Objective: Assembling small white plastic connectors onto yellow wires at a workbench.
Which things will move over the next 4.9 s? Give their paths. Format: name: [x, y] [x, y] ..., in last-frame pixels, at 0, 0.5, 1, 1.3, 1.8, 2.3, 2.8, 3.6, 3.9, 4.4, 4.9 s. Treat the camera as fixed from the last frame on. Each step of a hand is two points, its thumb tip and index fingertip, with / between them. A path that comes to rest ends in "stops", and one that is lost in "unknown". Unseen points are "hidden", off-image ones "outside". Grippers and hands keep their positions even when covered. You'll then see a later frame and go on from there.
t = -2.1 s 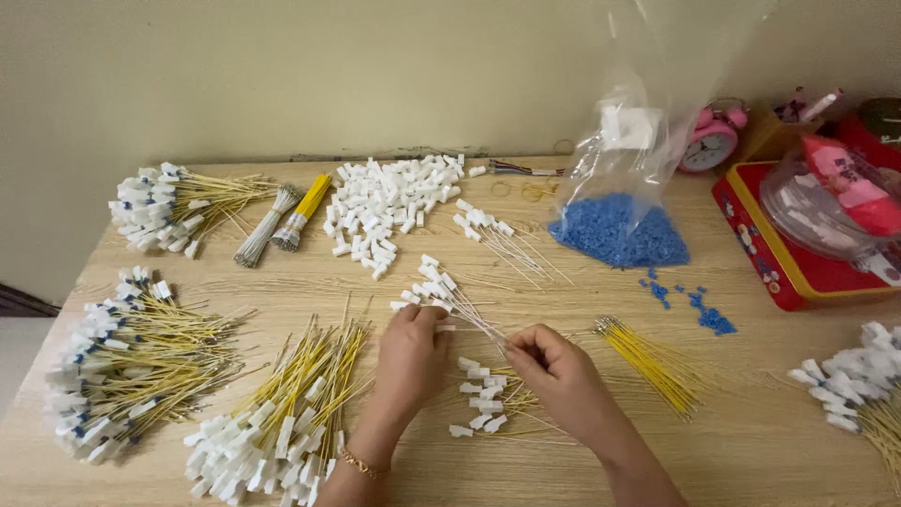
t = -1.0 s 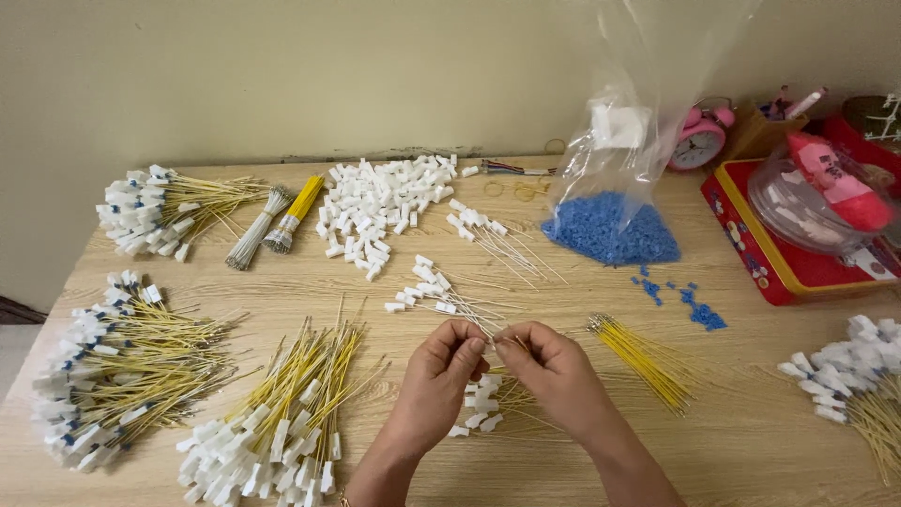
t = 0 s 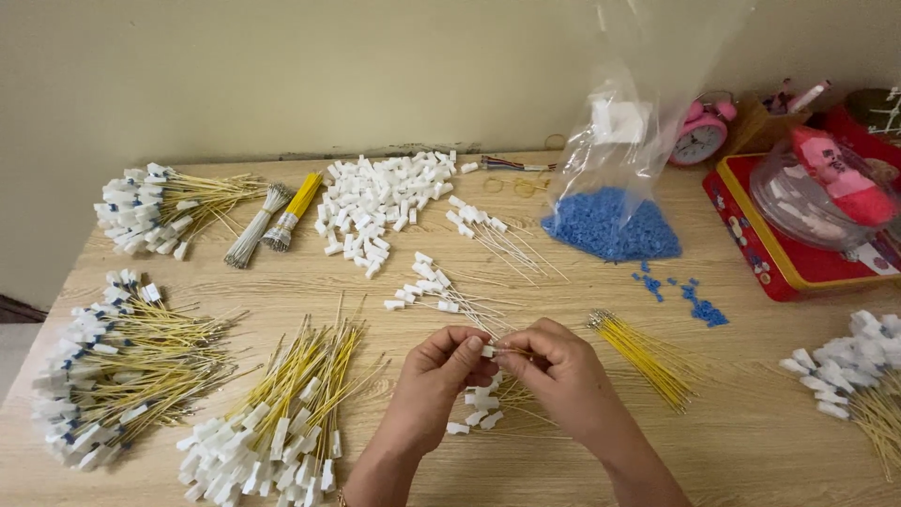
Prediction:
small bunch of yellow wires: [520, 352] [515, 353] [518, 338] [520, 331] [523, 341] [527, 338] [522, 346] [517, 355] [509, 360] [513, 349] [516, 339]
white connector with wire: hidden hidden hidden hidden hidden [457, 322] [474, 346] [483, 350] [488, 359] [470, 346] [470, 346]
left hand: [475, 341]/[486, 342] [481, 343]/[491, 344] [433, 308]/[432, 291] [448, 307]/[441, 295] [454, 312]/[447, 302] [456, 329]/[460, 319] [460, 345]/[472, 337] [469, 345]/[479, 339] [478, 354]/[486, 351] [439, 288]/[439, 272] [445, 306]/[448, 300]
right hand: [501, 360]/[501, 351] [505, 358]/[507, 351] [509, 364]/[505, 361] [514, 338]/[520, 332] [508, 348]/[503, 344] [506, 344]/[503, 337] [507, 352]/[509, 341] [504, 357]/[508, 349] [500, 364]/[502, 349] [501, 349]/[507, 331] [506, 342]/[504, 333]

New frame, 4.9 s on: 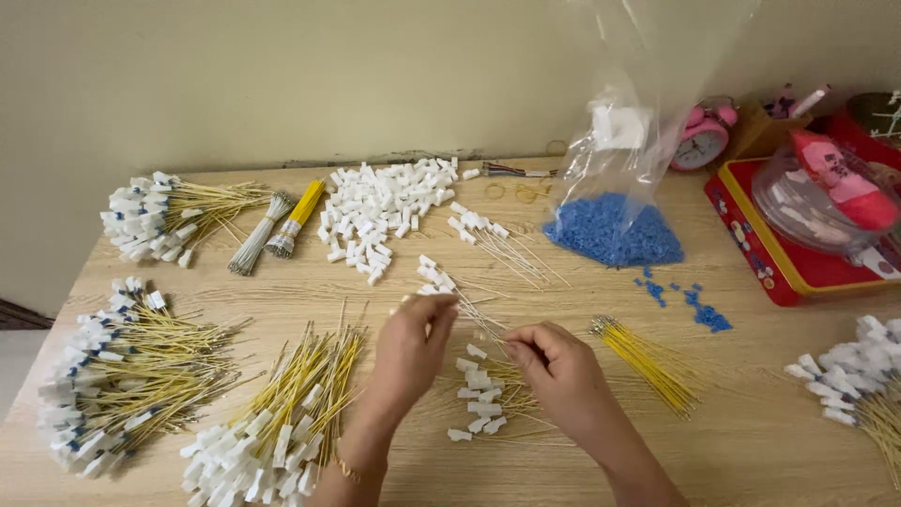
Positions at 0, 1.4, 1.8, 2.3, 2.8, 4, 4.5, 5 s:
bundle of yellow wires with metal tips: [632, 356] [632, 356] [632, 356] [632, 356] [630, 338] [641, 306] [540, 325] [518, 334]
white connector with wire: [453, 301] [487, 349] [494, 354] [498, 357] [480, 354] [480, 354] [480, 354] hidden
white connector with wire: hidden hidden hidden hidden hidden hidden [444, 329] [479, 345]
left hand: [450, 312]/[452, 305] [478, 347]/[489, 340] [484, 352]/[493, 345] [489, 356]/[498, 349] [454, 337]/[451, 325] [423, 313]/[409, 306] [448, 341]/[440, 333] [471, 347]/[481, 340]
right hand: [511, 348]/[509, 339] [513, 351]/[514, 350] [514, 353]/[514, 349] [511, 360]/[513, 352] [624, 352]/[648, 333] [630, 319]/[629, 321] [520, 337]/[514, 332] [502, 340]/[505, 344]

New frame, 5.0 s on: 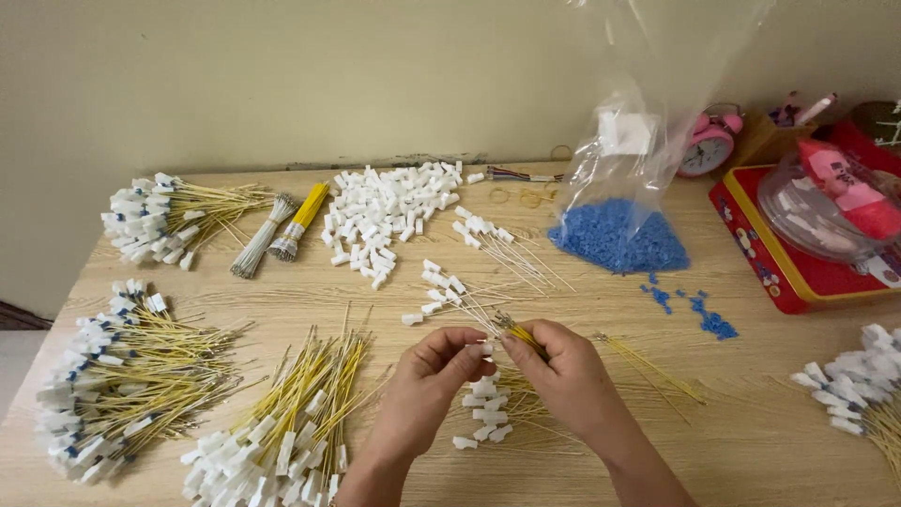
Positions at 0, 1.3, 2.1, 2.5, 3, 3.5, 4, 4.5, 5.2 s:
bundle of yellow wires with metal tips: [524, 337] [541, 340] [543, 339] [555, 334] [539, 348] [530, 345] [525, 350] [543, 334] [536, 343]
white connector with wire: [431, 308] [431, 308] [431, 308] [431, 308] [431, 308] [431, 308] [431, 308] [427, 312] [504, 344]
left hand: [476, 349]/[486, 343] [479, 346]/[490, 343] [476, 343]/[489, 341] [464, 337]/[475, 334] [479, 345]/[492, 341] [485, 351]/[497, 346] [436, 313]/[427, 300] [446, 308]/[436, 301] [499, 344]/[503, 343]
right hand: [507, 343]/[510, 347] [519, 352]/[521, 350] [521, 356]/[521, 353] [530, 349]/[533, 354] [513, 358]/[521, 367] [516, 361]/[523, 359] [518, 361]/[528, 365] [529, 348]/[524, 350] [516, 355]/[514, 357]

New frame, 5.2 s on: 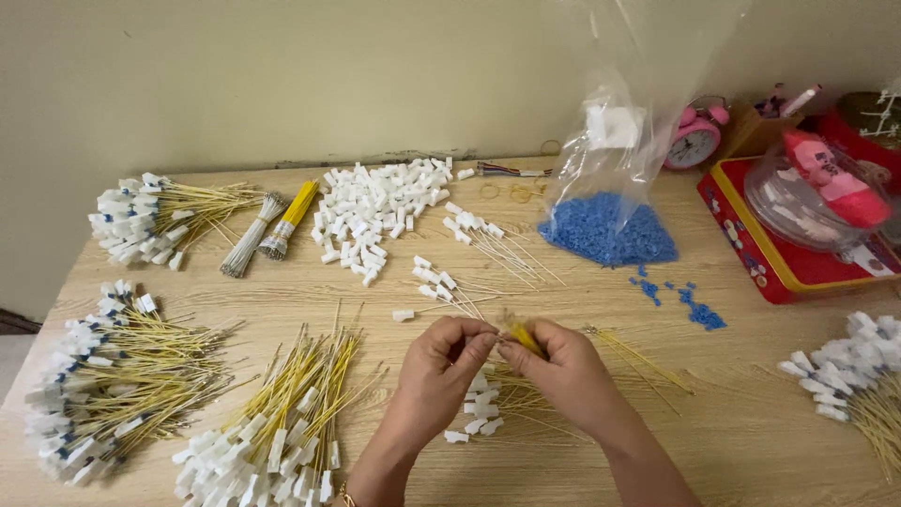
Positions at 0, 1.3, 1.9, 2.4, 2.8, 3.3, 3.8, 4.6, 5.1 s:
white connector with wire: [493, 338] [497, 346] [472, 347] [472, 347] [472, 347] hidden hidden hidden hidden
white connector with wire: hidden hidden hidden hidden hidden [487, 338] [481, 344] [489, 355] [491, 358]
left hand: [489, 338]/[493, 337] [484, 346]/[493, 344] [457, 343]/[453, 327] [430, 296]/[427, 287] [438, 309]/[438, 296] [479, 345]/[486, 343] [471, 343]/[474, 329] [474, 349]/[475, 330] [482, 356]/[483, 345]
right hand: [506, 349]/[504, 351] [506, 350]/[517, 357] [513, 358]/[519, 363] [515, 337]/[515, 338] [516, 337]/[515, 349] [505, 349]/[505, 349] [512, 349]/[514, 347] [508, 357]/[517, 355] [504, 358]/[519, 364]

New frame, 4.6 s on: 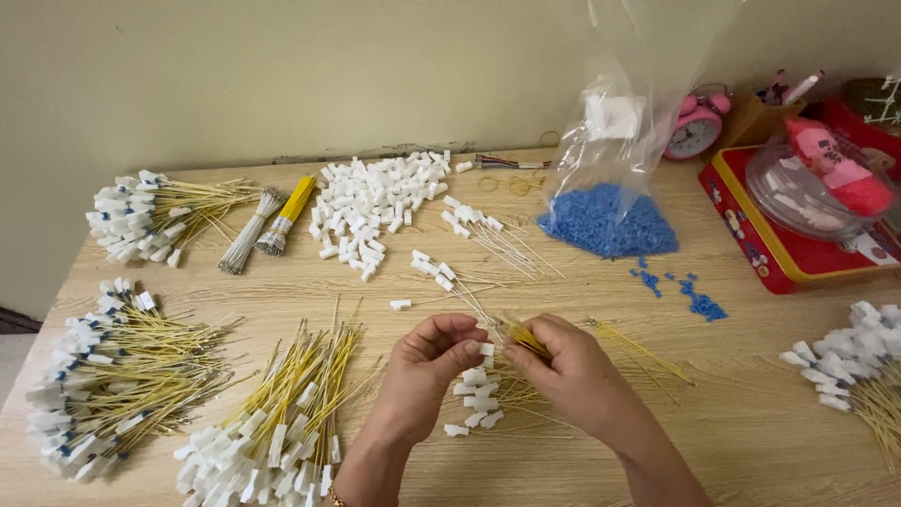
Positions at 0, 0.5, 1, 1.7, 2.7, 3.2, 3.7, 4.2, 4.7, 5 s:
bundle of yellow wires with metal tips: [525, 337] [516, 341] [531, 319] [528, 323] [524, 337] [515, 341] [513, 338] [508, 340] [516, 320] [523, 325]
white connector with wire: [487, 349] [490, 352] [470, 339] [470, 339] hidden hidden hidden hidden hidden hidden
white connector with wire: [400, 304] [400, 304] [400, 304] [400, 304] [400, 304] [400, 304] [400, 304] [400, 304] [431, 320] [448, 328]
left hand: [472, 344]/[473, 324] [481, 351]/[482, 340] [403, 304]/[396, 288] [432, 288]/[439, 279] [469, 343]/[477, 333] [471, 346]/[481, 343] [474, 340]/[480, 334] [466, 343]/[472, 330] [407, 312]/[397, 314] [453, 336]/[453, 328]
right hand: [506, 352]/[515, 349] [503, 353]/[518, 358] [521, 328]/[514, 331] [513, 333]/[509, 337] [508, 351]/[512, 346] [498, 355]/[502, 349] [503, 347]/[516, 348] [501, 353]/[521, 368] [510, 334]/[507, 331] [507, 339]/[501, 338]

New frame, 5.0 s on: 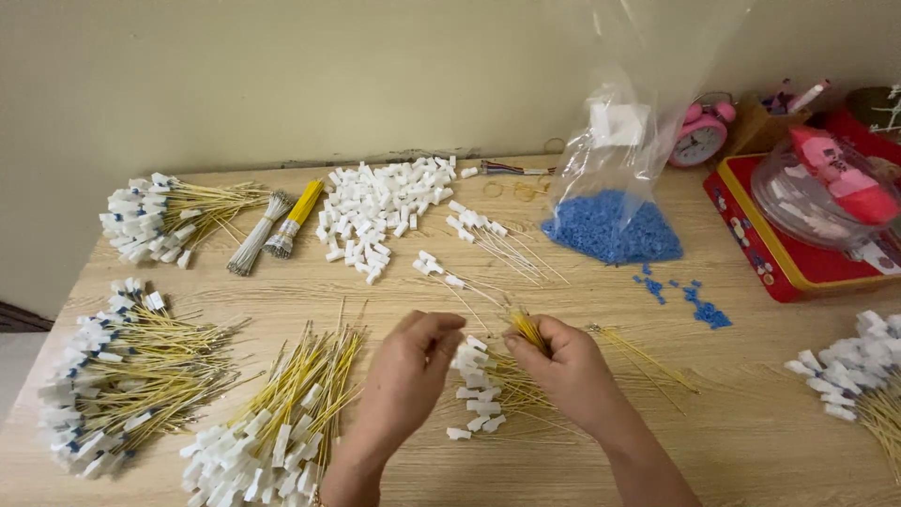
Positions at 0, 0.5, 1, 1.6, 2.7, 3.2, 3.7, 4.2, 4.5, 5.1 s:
bundle of yellow wires with metal tips: [528, 330] [532, 336] [522, 341] [518, 346] [541, 326] [537, 337] [538, 338] [534, 339] [527, 339] [530, 333]
white connector with wire: [451, 334] [480, 345] [492, 345] [499, 352] [472, 326] hidden hidden hidden hidden hidden
white connector with wire: [455, 282] [455, 282] [455, 282] [455, 282] [465, 304] [485, 334] [484, 340] [486, 339] [491, 341] [472, 324]
left hand: [459, 340]/[459, 332] [472, 340]/[485, 336] [480, 342]/[491, 338] [490, 347]/[501, 350] [459, 309]/[463, 296] [474, 340]/[478, 333] [479, 345]/[487, 333] [480, 342]/[490, 331] [485, 341]/[493, 334] [437, 289]/[434, 270]
right hand: [512, 343]/[506, 343] [512, 351]/[517, 343] [505, 353]/[507, 346] [511, 360]/[515, 356] [520, 338]/[513, 334] [516, 346]/[517, 336] [520, 349]/[522, 339] [518, 350]/[521, 342] [517, 354]/[521, 339] [524, 342]/[526, 335]

